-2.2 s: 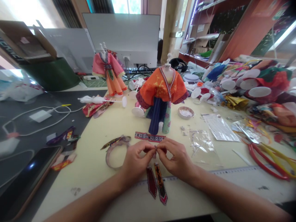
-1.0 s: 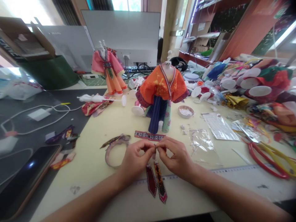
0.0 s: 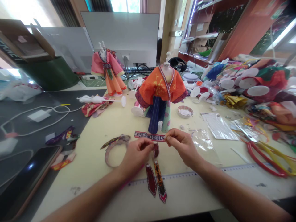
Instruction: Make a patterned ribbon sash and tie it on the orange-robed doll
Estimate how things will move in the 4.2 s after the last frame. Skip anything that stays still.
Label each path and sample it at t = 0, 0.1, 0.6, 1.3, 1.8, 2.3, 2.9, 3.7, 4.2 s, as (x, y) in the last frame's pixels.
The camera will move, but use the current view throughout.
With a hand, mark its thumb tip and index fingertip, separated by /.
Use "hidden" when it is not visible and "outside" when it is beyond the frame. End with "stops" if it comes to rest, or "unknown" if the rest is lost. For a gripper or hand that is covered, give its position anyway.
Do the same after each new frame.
dark red pointed ribbon piece: (156, 151) (156, 151) (152, 153) (152, 154) (152, 155) (152, 158) (152, 159) (152, 159) hidden
black and orange patterned ribbon piece: (160, 182) (160, 182) (160, 182) (160, 182) (160, 182) (160, 183) (156, 156) (155, 167) (156, 166)
left hand: (154, 144)/(155, 147) (152, 145)/(155, 146) (147, 146)/(149, 147) (148, 147)/(147, 151) (149, 146)/(150, 147) (150, 149)/(152, 151) (156, 149)/(156, 155) (157, 156)/(156, 161) (158, 156)/(158, 159)
right hand: (167, 137)/(167, 142) (168, 136)/(168, 140) (194, 116)/(192, 119) (185, 109)/(186, 105) (184, 122)/(183, 123) (161, 174)/(161, 181) (160, 158)/(155, 160) (160, 155)/(159, 158) (160, 152)/(163, 157)

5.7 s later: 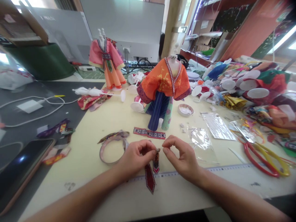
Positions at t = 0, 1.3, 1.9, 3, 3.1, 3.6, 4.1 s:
black and orange patterned ribbon piece: (156, 161) (156, 161) (156, 161) (156, 161) (157, 160) (158, 160) (158, 168)
left hand: (157, 151)/(156, 154) (157, 151)/(156, 154) (157, 151)/(156, 154) (158, 151)/(157, 156) (157, 151)/(157, 154) (160, 153)/(158, 157) (157, 157)/(159, 161)
right hand: (165, 150)/(164, 151) (162, 154)/(157, 154) (162, 152)/(158, 153) (164, 150)/(162, 154) (164, 149)/(163, 153) (173, 138)/(174, 143) (176, 137)/(175, 141)

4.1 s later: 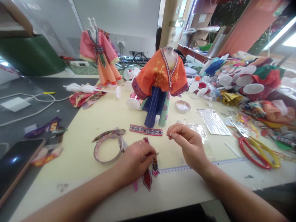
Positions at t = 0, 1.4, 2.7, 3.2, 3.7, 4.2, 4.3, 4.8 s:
black and orange patterned ribbon piece: (155, 165) (155, 167) (152, 168) (155, 167) (155, 164) (156, 156) (155, 160) (152, 161)
left hand: (154, 154)/(155, 158) (153, 152)/(156, 157) (151, 150)/(151, 155) (150, 148)/(150, 152) (152, 153)/(151, 157) (158, 165)/(156, 168) (157, 162)/(156, 165) (153, 151)/(153, 155)
right hand: (172, 133)/(171, 138) (187, 106)/(184, 107) (155, 160)/(155, 156) (160, 154)/(159, 159) (159, 152)/(161, 157) (162, 147)/(163, 146) (164, 147)/(164, 147) (158, 157)/(156, 161)

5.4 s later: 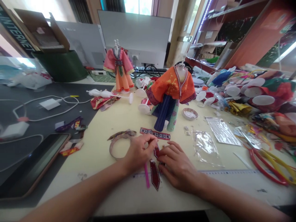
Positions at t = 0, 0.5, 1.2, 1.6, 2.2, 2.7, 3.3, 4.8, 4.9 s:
dark red pointed ribbon piece: (155, 175) (156, 176) (158, 153) (161, 151) (161, 149) (162, 152) (162, 156) stops
left hand: (156, 140)/(158, 144) (157, 141)/(159, 145) (167, 157)/(164, 154) (164, 151)/(165, 153) (164, 154)/(169, 144) (166, 153)/(167, 152) (165, 152)/(165, 156) (166, 153)/(165, 158) (166, 152)/(165, 158)
right hand: (161, 164)/(157, 164) (158, 165)/(156, 168) (167, 153)/(166, 155) (166, 154)/(165, 151) (168, 152)/(167, 143) (168, 153)/(166, 147) stops

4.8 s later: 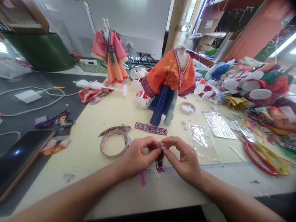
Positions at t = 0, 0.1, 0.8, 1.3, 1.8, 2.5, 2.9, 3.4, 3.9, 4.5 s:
dark red pointed ribbon piece: (160, 155) (160, 155) (160, 156) (159, 153) (158, 152) stops
left hand: (163, 150)/(162, 155) (163, 149)/(162, 155) (163, 150)/(161, 157) (162, 147)/(160, 151) (161, 145)/(159, 150) (159, 146)/(159, 149) (159, 147)/(159, 151) (160, 149)/(160, 155) stops
right hand: (166, 150)/(163, 144) (166, 149)/(163, 144) (165, 150)/(162, 144) (167, 149)/(166, 141) (167, 151)/(163, 147) (166, 150)/(162, 148) (166, 150)/(161, 148) (166, 151)/(160, 149) stops

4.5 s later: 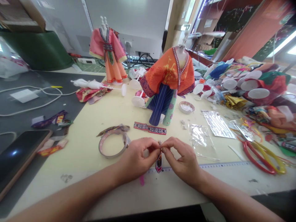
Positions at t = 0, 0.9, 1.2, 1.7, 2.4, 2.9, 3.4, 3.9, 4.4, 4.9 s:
dark red pointed ribbon piece: (156, 150) (155, 151) (155, 150) (151, 147) (144, 137) (137, 128) (136, 127) (144, 144) (144, 150) (146, 150)
pink pen: (142, 180) (142, 180) (142, 180) (142, 180) (142, 180) (131, 167) (134, 160) (185, 142) (183, 140) (183, 140)
left hand: (160, 150)/(159, 156) (157, 144)/(157, 148) (157, 144)/(156, 148) (155, 140)/(154, 143) (147, 128)/(147, 132) (138, 118)/(138, 122) (138, 117)/(138, 120) (149, 133)/(148, 136) (150, 141)/(151, 142) (143, 144)/(147, 144)
right hand: (165, 148)/(161, 150) (171, 139)/(170, 143) (191, 120)/(189, 122) (186, 103)/(188, 101) (169, 155)/(166, 156) (142, 184)/(139, 178) (154, 165)/(147, 167) (192, 147)/(188, 143) (170, 153)/(169, 154) (145, 169)/(144, 164)

